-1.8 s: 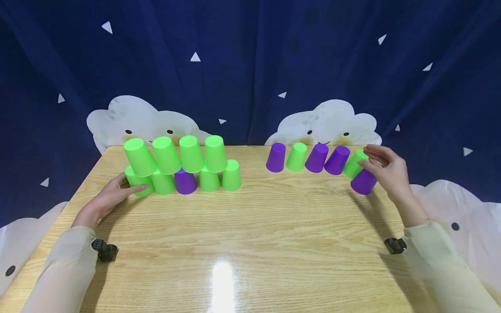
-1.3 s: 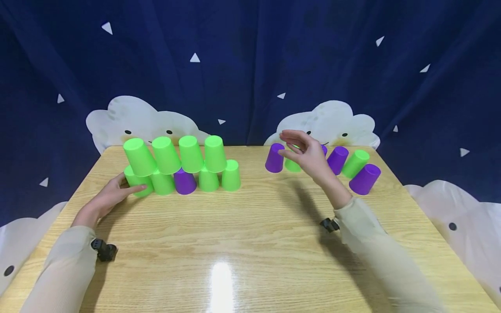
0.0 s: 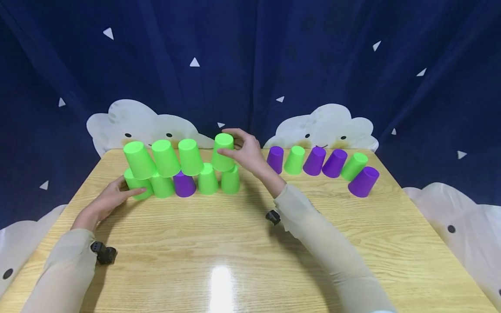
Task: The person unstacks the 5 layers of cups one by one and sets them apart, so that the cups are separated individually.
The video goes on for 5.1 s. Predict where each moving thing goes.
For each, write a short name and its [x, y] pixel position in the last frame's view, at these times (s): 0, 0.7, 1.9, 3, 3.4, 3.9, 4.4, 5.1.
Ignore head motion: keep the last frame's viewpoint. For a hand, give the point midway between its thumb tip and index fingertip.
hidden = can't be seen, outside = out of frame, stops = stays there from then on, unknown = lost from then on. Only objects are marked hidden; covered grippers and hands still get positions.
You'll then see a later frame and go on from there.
green plastic cup: [223, 152] [285, 157] [339, 178] [343, 177] stops
green plastic cup: [190, 157] [190, 157] [190, 157] [190, 157] [190, 157] [191, 157] [191, 155] [240, 148]
right hand: [223, 141] [289, 146] [344, 168] [295, 144] [227, 140] [189, 144] [191, 144] [246, 138]

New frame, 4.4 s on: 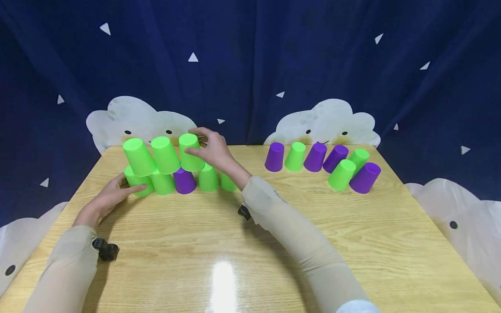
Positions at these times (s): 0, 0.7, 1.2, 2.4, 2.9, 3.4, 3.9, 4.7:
green plastic cup: [191, 152] [239, 145] [306, 157] [319, 172] stops
right hand: [190, 141] [245, 134] [310, 147] [327, 160] [281, 144] [200, 141] [165, 143] [167, 141]

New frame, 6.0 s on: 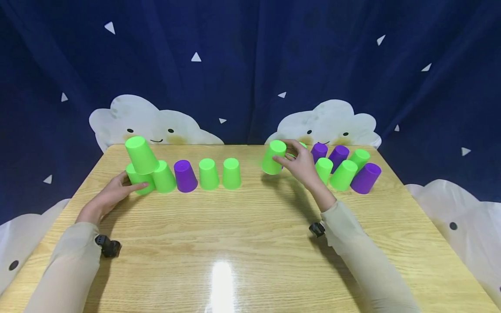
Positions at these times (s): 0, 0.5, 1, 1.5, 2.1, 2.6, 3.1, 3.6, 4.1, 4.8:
green plastic cup: [273, 157] [295, 171] [296, 172] [292, 169] stops
green plastic cup: [142, 155] [142, 155] [142, 155] [142, 155] [142, 155] [142, 155] [140, 154] [140, 153] [176, 149] [252, 149]
right hand: [279, 149] [300, 162] [303, 163] [303, 151] [220, 141] [153, 141] [137, 139] [138, 138] [176, 135] [257, 139]

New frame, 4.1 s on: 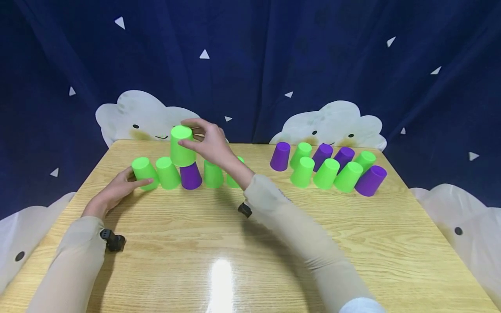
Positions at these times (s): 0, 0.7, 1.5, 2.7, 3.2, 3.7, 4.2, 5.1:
green plastic cup: [182, 146] [258, 148] [279, 172] [284, 168] stops
green plastic cup: [233, 181] [233, 181] [233, 181] [233, 181] [235, 172] [236, 173] [265, 181] [372, 197]
right hand: [183, 132] [264, 138] [285, 161] [248, 155] [234, 162] [236, 163] [270, 170] [380, 187]

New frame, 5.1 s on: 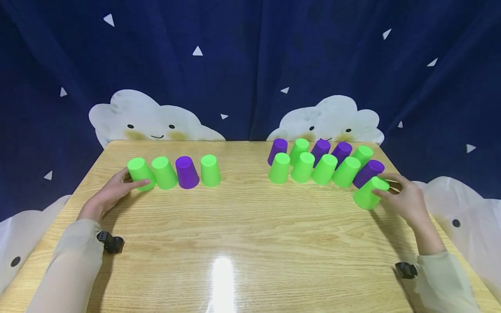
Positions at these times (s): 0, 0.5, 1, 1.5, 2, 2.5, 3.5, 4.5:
green plastic cup: [211, 170] [211, 170] [211, 170] [211, 170] [211, 170] [209, 171] [244, 182] [343, 189]
right hand: [378, 182] [385, 183] [369, 169] [273, 158] [213, 157] [209, 161] [248, 171] [349, 177]

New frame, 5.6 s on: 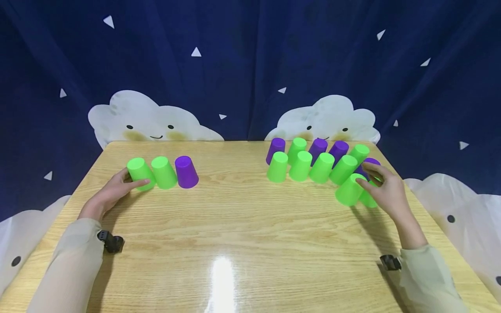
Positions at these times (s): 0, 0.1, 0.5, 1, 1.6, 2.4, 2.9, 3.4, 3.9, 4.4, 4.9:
purple plastic cup: [186, 172] [186, 172] [186, 172] [186, 172] [186, 173] [206, 175] [264, 183] [313, 186] [326, 187] stops
right hand: [360, 172] [358, 168] [310, 160] [225, 161] [185, 161] [208, 164] [268, 173] [319, 176] [332, 177] [333, 179] [326, 165]

